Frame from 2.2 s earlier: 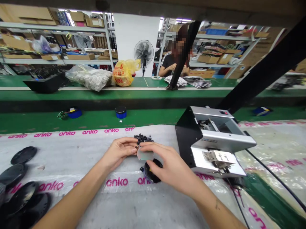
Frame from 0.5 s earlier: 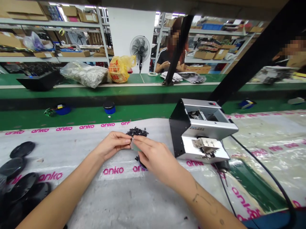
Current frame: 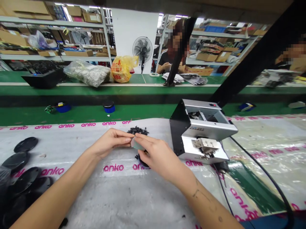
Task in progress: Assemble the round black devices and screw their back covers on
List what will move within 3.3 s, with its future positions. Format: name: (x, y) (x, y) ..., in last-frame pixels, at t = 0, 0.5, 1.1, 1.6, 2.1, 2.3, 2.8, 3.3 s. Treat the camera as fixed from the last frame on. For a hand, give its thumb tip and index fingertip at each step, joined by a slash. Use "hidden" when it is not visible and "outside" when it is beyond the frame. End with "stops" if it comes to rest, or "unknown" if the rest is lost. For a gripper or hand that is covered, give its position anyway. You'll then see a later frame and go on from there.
round grey-backed circuit board: (137, 143) (144, 143) (156, 156) (156, 161) (151, 156) (147, 154) stops
left hand: (133, 141)/(135, 137) (143, 170)/(149, 136) (150, 169)/(151, 148) (151, 149)/(151, 150) (151, 155)/(151, 150) (147, 154)/(151, 149) (145, 150)/(149, 148) (148, 149)/(150, 148)
right hand: (142, 149)/(132, 140) (149, 151)/(138, 137) (154, 161)/(158, 151) (154, 167)/(157, 155) (154, 163)/(150, 150) (153, 162)/(145, 155) (152, 163)/(142, 155) (151, 160)/(146, 153)

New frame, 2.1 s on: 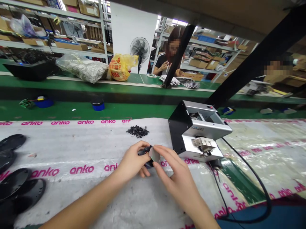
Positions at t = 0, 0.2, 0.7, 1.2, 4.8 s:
round black and blue device housing: (146, 157) (148, 158) (147, 158) (148, 155) (151, 161)
left hand: (153, 153)/(152, 148) (150, 153)/(153, 148) (147, 148)/(151, 146) (151, 147)/(151, 146) (157, 161)/(155, 153)
right hand: (157, 161)/(153, 148) (156, 160)/(148, 153) (156, 161)/(146, 154) (154, 158)/(149, 152) unknown

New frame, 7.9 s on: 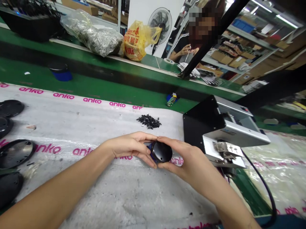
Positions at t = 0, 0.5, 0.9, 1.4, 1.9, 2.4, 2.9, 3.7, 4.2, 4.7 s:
round black and blue device housing: (157, 153) (169, 154) (193, 167) (191, 165) (194, 165) (191, 166) (191, 164) (187, 165) (186, 165) (188, 167)
round black back cover: (162, 151) (162, 151) (184, 164) (184, 164) (188, 164) (189, 166) (188, 164) (188, 167) stops
black corded electric screwdriver: hidden hidden (279, 160) hidden hidden hidden outside hidden hidden hidden
left hand: (156, 155)/(169, 144) (174, 153)/(164, 144) (200, 165)/(187, 158) (198, 166)/(186, 160) (201, 167)/(192, 163) (200, 167)/(195, 166) (199, 166)/(192, 161) (190, 185)/(194, 160) (192, 187)/(196, 161) (191, 184)/(195, 156)
right hand: (161, 162)/(156, 140) (260, 170)/(252, 155) (283, 152)/(258, 149) unknown

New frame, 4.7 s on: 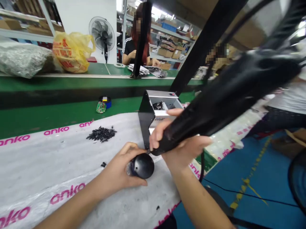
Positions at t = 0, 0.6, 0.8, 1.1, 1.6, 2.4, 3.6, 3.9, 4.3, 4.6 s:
round black and blue device housing: (139, 167) (144, 165) (141, 164) (138, 166) (133, 167) (126, 158) outside stops
round black back cover: (143, 166) (147, 165) (147, 165) (147, 166) (146, 167) (130, 148) hidden hidden hidden hidden
black corded electric screwdriver: (225, 99) (232, 94) (226, 117) (216, 118) (205, 119) (272, 94) (176, 117) (176, 127) (188, 136) (188, 136)
round black and blue device housing: (105, 102) (105, 102) (105, 102) (105, 102) (105, 102) (105, 102) (86, 104) (116, 142) (127, 168) (127, 168)
round grey-backed circuit board: (101, 107) (101, 107) (101, 107) (101, 107) (101, 107) (101, 107) (101, 141) (101, 146) (110, 169) (113, 167)
left hand: (147, 180)/(148, 151) (148, 180)/(147, 155) (148, 181)/(148, 156) (147, 181)/(148, 156) (149, 182)/(149, 157) (131, 158)/(127, 135) (90, 102)/(85, 99) (119, 154)/(115, 129) (104, 153)/(108, 138) (101, 143)/(107, 140)
right hand: (222, 142)/(178, 115) (244, 110)/(191, 107) unknown

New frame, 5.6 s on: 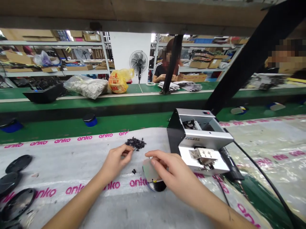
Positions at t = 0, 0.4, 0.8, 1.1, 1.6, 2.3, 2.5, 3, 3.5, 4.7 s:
round grey-backed circuit board: (151, 170) (152, 171) (153, 173) (145, 171) (143, 168) (142, 168) (142, 168) (143, 169) (142, 169) (147, 167)
left hand: (133, 152)/(134, 153) (135, 158)/(132, 151) (136, 158)/(135, 154) (135, 158)/(136, 152) (137, 159)/(138, 159) (137, 157)/(138, 163) (137, 158)/(137, 164) (138, 158)/(137, 166) (138, 161)/(138, 164) (136, 157)/(133, 158)
right hand: (152, 160)/(144, 159) (153, 170)/(142, 155) (155, 171)/(146, 165) (147, 168)/(143, 163) (146, 165)/(140, 165) (145, 167)/(137, 166) (145, 167)/(137, 166) (146, 168)/(137, 167) (146, 167)/(137, 166) (152, 168)/(144, 158)

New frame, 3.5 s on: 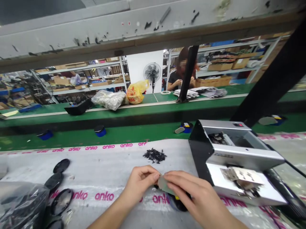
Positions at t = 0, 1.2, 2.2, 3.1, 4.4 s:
round grey-backed circuit board: (165, 184) (172, 184) (164, 192) (166, 194) (177, 193)
left hand: (162, 175)/(161, 179) (158, 170)/(154, 171) (162, 175)/(163, 180) (162, 176)/(163, 185) (165, 180)/(169, 180)
right hand: (171, 183)/(161, 180) (178, 185)/(168, 172) (164, 205)/(161, 178) (178, 209)/(159, 176) (177, 196)/(166, 178)

